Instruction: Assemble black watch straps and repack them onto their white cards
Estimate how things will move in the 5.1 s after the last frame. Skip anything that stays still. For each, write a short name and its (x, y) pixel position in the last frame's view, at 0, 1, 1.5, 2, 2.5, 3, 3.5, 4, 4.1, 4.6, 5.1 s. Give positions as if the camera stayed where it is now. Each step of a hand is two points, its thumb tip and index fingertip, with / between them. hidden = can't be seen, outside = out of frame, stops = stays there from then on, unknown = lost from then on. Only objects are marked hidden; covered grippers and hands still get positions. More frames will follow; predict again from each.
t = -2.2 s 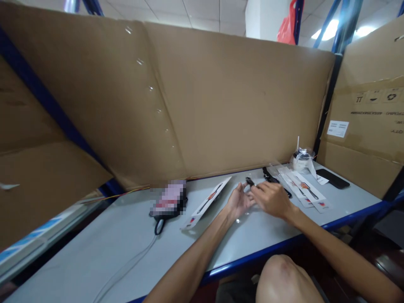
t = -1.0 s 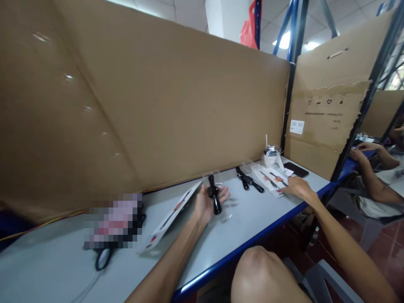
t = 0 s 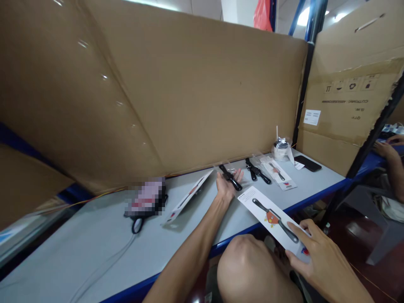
black strap-shaped item: (230, 177) (226, 168) hidden hidden hidden hidden hidden hidden hidden hidden hidden
white printed card: (274, 220) (244, 190) (234, 177) (237, 181) (202, 195) (204, 189) stops
clear plastic blister tray: (230, 178) (224, 167) hidden hidden hidden hidden hidden hidden hidden hidden hidden
clear plastic blister tray: hidden hidden hidden hidden hidden hidden hidden (273, 165) (274, 164) (282, 152) (233, 175)
left hand: (218, 173)/(230, 167) (222, 172)/(238, 168) (227, 171)/(239, 169) (231, 168)/(234, 169) (232, 165)/(237, 163) (241, 174)/(244, 176) (237, 173)/(240, 173) (238, 172)/(239, 172) (239, 172)/(240, 172) (240, 170)/(240, 173) (224, 163)/(232, 162)
right hand: (292, 247)/(285, 226) (251, 199)/(250, 194) (240, 180)/(239, 175) (239, 189)/(239, 187) (222, 199)/(216, 203) (272, 182)/(269, 184) (284, 169)/(288, 168) (277, 167)/(280, 167) (278, 168)/(282, 167) (285, 163)/(283, 161) (250, 185)/(245, 186)

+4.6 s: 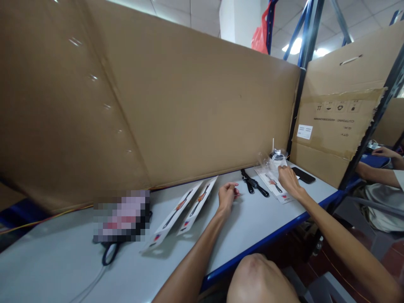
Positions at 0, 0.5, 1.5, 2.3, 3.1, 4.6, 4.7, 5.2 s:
black strap-shaped item: (255, 183) (255, 183) (252, 170) (227, 184) (224, 190) stops
white printed card: (274, 184) (274, 184) (274, 184) (274, 184) (279, 181) (271, 243) stops
clear plastic blister tray: (279, 164) (230, 188) (229, 184) (229, 183) (225, 190) stops
left hand: (238, 183)/(238, 185) (221, 175)/(228, 174) (218, 175)/(229, 173) (220, 180)/(231, 178) (213, 184)/(226, 179) (209, 183)/(223, 178) stops
right hand: (283, 175)/(280, 173) (249, 199)/(243, 200) (254, 178)/(253, 182) (231, 191)/(231, 194) (280, 191)/(286, 190) (305, 291)/(294, 263) (306, 292)/(295, 265) (304, 289)/(293, 263)

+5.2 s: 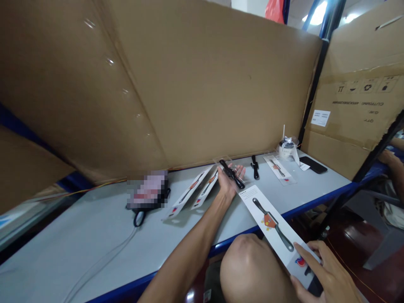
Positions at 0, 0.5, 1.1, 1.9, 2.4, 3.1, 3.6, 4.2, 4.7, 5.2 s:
white printed card: (272, 223) (271, 222) (273, 222) (272, 221) (272, 223) (269, 219) (272, 223) (271, 220) (271, 221) (256, 197)
clear plastic blister tray: (232, 174) (232, 174) (232, 174) (232, 174) (232, 174) (230, 175) (234, 176) (233, 175) (233, 173) (230, 165)
left hand: (217, 167)/(231, 163) (218, 167)/(231, 164) (218, 167)/(232, 163) (218, 167)/(231, 163) (219, 167)/(232, 163) (216, 168)/(230, 165) (221, 169)/(234, 166) (219, 168)/(233, 165) (221, 166)/(235, 163) (224, 167)/(239, 167)
right hand: (302, 268)/(294, 245) (301, 266)/(293, 244) (303, 266)/(294, 244) (302, 265)/(294, 243) (304, 267)/(296, 244) (296, 261)/(288, 236) (277, 239)/(273, 216) (272, 235)/(271, 210) (270, 234)/(271, 210) (250, 205)/(257, 188)

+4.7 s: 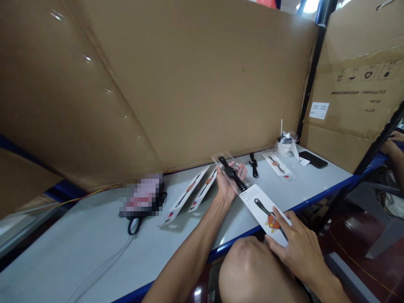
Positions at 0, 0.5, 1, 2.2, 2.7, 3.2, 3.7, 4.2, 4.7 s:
white printed card: (273, 221) (255, 197) (254, 200) (232, 175) (239, 179) (226, 178) (215, 176) stops
clear plastic blister tray: (231, 173) (228, 165) (228, 163) hidden hidden hidden hidden hidden hidden
clear plastic blister tray: (285, 167) (285, 167) (285, 167) (285, 167) (285, 167) (285, 167) (287, 165) (269, 152) (229, 169)
left hand: (218, 166)/(233, 162) (222, 166)/(237, 166) (222, 168)/(236, 165) (221, 166)/(236, 163) (218, 158)/(217, 152) (206, 167)/(204, 167) (247, 166)/(245, 154) (242, 161)/(242, 160) (217, 160)/(224, 157)
right hand: (272, 233)/(272, 209) (250, 205)/(256, 187) (277, 219)/(265, 217) (242, 179)/(244, 176) (238, 186)/(238, 190) unknown

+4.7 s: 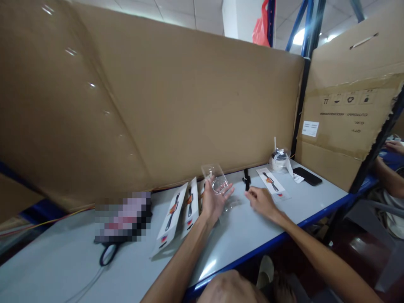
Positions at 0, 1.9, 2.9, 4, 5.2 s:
black strap-shaped item: (247, 180) (229, 192) (231, 194) (227, 195) (226, 195)
white printed card: (271, 182) (271, 182) (270, 181) (277, 203) (287, 264)
clear plastic blister tray: (220, 187) (229, 192) (231, 196) (228, 198) (228, 198)
left hand: (208, 178)/(216, 174) (223, 182)/(233, 185) (222, 184)/(230, 186) (219, 186)/(228, 187) (215, 186)/(226, 186)
right hand: (244, 192)/(247, 200) (225, 213)/(229, 199) (272, 192)/(272, 188) (296, 222)/(303, 234) (324, 291)/(309, 292)

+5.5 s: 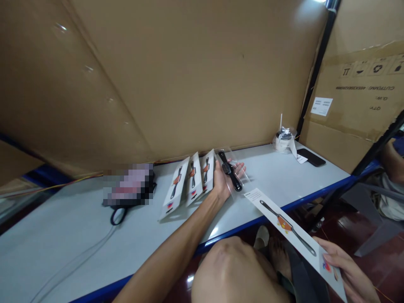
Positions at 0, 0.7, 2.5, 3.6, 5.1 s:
white printed card: (286, 225) (285, 222) (271, 229) (288, 220) (283, 223)
right hand: (319, 256)/(301, 240) (321, 250)/(297, 244) (304, 259)/(289, 257) (329, 245)/(307, 231) (326, 247)/(323, 263)

